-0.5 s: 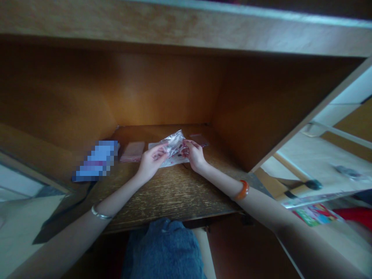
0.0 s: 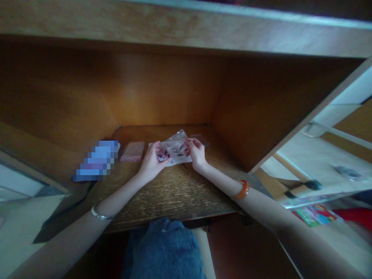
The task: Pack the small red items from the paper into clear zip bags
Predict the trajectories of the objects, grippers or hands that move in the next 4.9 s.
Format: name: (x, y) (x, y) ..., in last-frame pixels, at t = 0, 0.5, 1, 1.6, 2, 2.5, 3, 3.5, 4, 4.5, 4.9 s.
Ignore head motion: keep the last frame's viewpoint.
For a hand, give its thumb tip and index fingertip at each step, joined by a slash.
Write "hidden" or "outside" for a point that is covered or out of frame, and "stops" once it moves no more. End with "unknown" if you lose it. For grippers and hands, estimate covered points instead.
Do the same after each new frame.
clear zip bag: (176, 145) (176, 146) (175, 144) (175, 142) (174, 140) (172, 140) (172, 144) (171, 154) (168, 160) (163, 154) (168, 141)
left hand: (170, 158)/(162, 143) (171, 162)/(165, 146) (171, 161)/(165, 146) (171, 158)/(166, 146) (165, 151)/(163, 141) (160, 147)/(159, 143) (162, 149)/(163, 152) (165, 148)/(163, 147) (165, 149)/(165, 151) (154, 143)/(157, 146) (163, 146)/(161, 149)
right hand: (188, 140)/(186, 141) (186, 139)/(185, 141) (184, 141)/(181, 141) (185, 140)/(183, 140) (188, 141)/(181, 139) (187, 140)/(182, 141) (184, 142)/(181, 143) (181, 146)/(180, 149) (174, 149)/(174, 154) (164, 162)/(167, 163) (172, 150)/(173, 153)

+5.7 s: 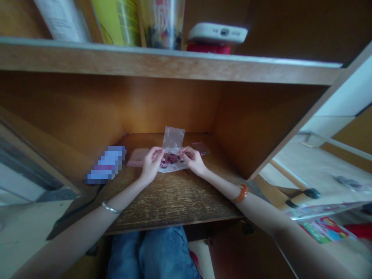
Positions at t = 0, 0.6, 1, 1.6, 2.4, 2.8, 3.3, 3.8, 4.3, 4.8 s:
clear zip bag: (173, 140) (173, 140) (173, 141) (172, 142) (174, 143) (175, 142) (172, 146) (174, 145) (174, 150) (175, 151)
left hand: (165, 151)/(163, 152) (167, 153)/(165, 152) (165, 152)/(165, 153) (169, 155)/(169, 156) stops

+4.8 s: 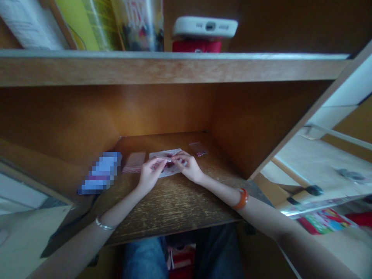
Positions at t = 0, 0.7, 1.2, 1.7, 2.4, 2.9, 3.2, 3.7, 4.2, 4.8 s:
clear zip bag: (170, 157) (170, 151) (173, 153) (174, 155) (159, 141) (137, 158) (138, 158) (134, 161) stops
clear zip bag: (198, 148) (198, 148) (198, 148) (198, 148) (198, 148) (198, 148) (198, 148) (196, 148) (192, 144) (168, 162)
left hand: (166, 162)/(167, 162) (168, 164)/(170, 164) (169, 164)/(171, 167) (168, 164)/(171, 166) (146, 152)/(143, 147) (135, 162)/(135, 156) (134, 159)/(134, 154) (162, 161)/(163, 152) (164, 162)/(164, 150) (162, 161)/(160, 152)
right hand: (173, 160)/(170, 161) (172, 163)/(172, 166) (171, 166)/(170, 170) (170, 166)/(173, 173) (160, 153)/(158, 160) unknown

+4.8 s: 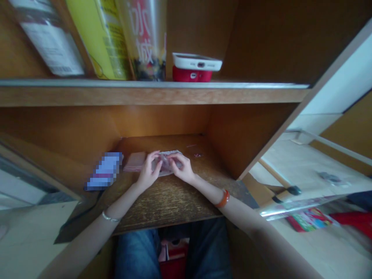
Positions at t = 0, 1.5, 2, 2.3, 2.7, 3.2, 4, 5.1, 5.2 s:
clear zip bag: (166, 163) (179, 190) (176, 188) (176, 188) (179, 190) (178, 186) (176, 184) (188, 168) (191, 161)
left hand: (160, 162)/(159, 153) (174, 202)/(185, 194) (166, 196)/(174, 190) (171, 197)/(174, 200) (174, 197)/(179, 200) (169, 190)/(172, 194) (164, 186)/(175, 182) (166, 184)/(172, 179) (164, 182)/(169, 177)
right hand: (170, 160)/(167, 159) (174, 200)/(172, 212) (168, 196)/(166, 207) (173, 192)/(173, 206) (176, 192)/(176, 205) (175, 192)/(176, 205) (171, 186)/(169, 198) (184, 171)/(183, 170) (185, 163)/(186, 162)

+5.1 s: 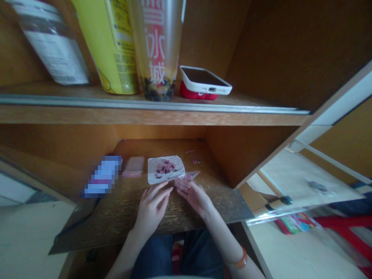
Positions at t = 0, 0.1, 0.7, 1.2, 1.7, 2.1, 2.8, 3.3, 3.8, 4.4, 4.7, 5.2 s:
clear zip bag: (188, 178) (191, 170) (180, 169) (183, 166) (180, 173) (171, 178) (167, 184) (168, 187) (168, 187) (166, 187) (165, 188) (157, 197)
left hand: (166, 195)/(173, 189) (165, 192)/(170, 187) (171, 197)/(171, 187) (169, 193)/(168, 180) (168, 187)/(168, 184) (162, 190)/(162, 188) (160, 192)/(158, 189) (161, 193)/(160, 193) (165, 196)/(166, 198) (167, 198)/(167, 198) (167, 197)/(168, 194) (162, 194)/(161, 190)
right hand: (185, 181)/(184, 180) (186, 172)/(187, 171) (175, 175)/(181, 165) (176, 171)/(183, 164) (171, 183)/(169, 179) (177, 188)/(177, 190) (176, 192)/(175, 194) (177, 193)/(175, 195) (174, 197)/(172, 198) (171, 199)/(170, 201) (169, 200)/(169, 202) (157, 213)/(156, 216)

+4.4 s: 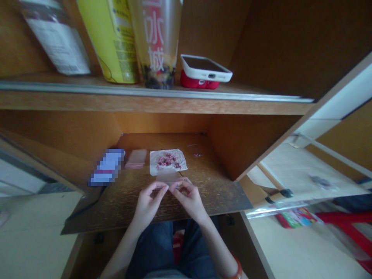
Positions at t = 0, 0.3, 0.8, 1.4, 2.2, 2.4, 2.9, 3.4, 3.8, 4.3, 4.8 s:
clear zip bag: (167, 177) (166, 178) (159, 186) (153, 197) (163, 193) (157, 192) (163, 193) (163, 191) (165, 189) (163, 191) (161, 193)
left hand: (168, 187)/(168, 188) (168, 186)/(169, 184) (163, 183)/(163, 180) (157, 179)/(154, 178) (156, 177)/(154, 173) (158, 182)/(153, 174) (162, 196)/(167, 183) (162, 198)/(167, 183) (164, 196)/(168, 184) (161, 191)/(167, 185) (160, 192)/(165, 185)
right hand: (172, 188)/(171, 190) (170, 189)/(170, 191) (159, 200)/(157, 203) (160, 208)/(160, 211) (162, 197)/(160, 201) (161, 201)/(161, 197) (167, 197)/(162, 184) (165, 198)/(160, 183) (170, 192)/(159, 183) (165, 190)/(158, 184) (166, 192)/(162, 184)

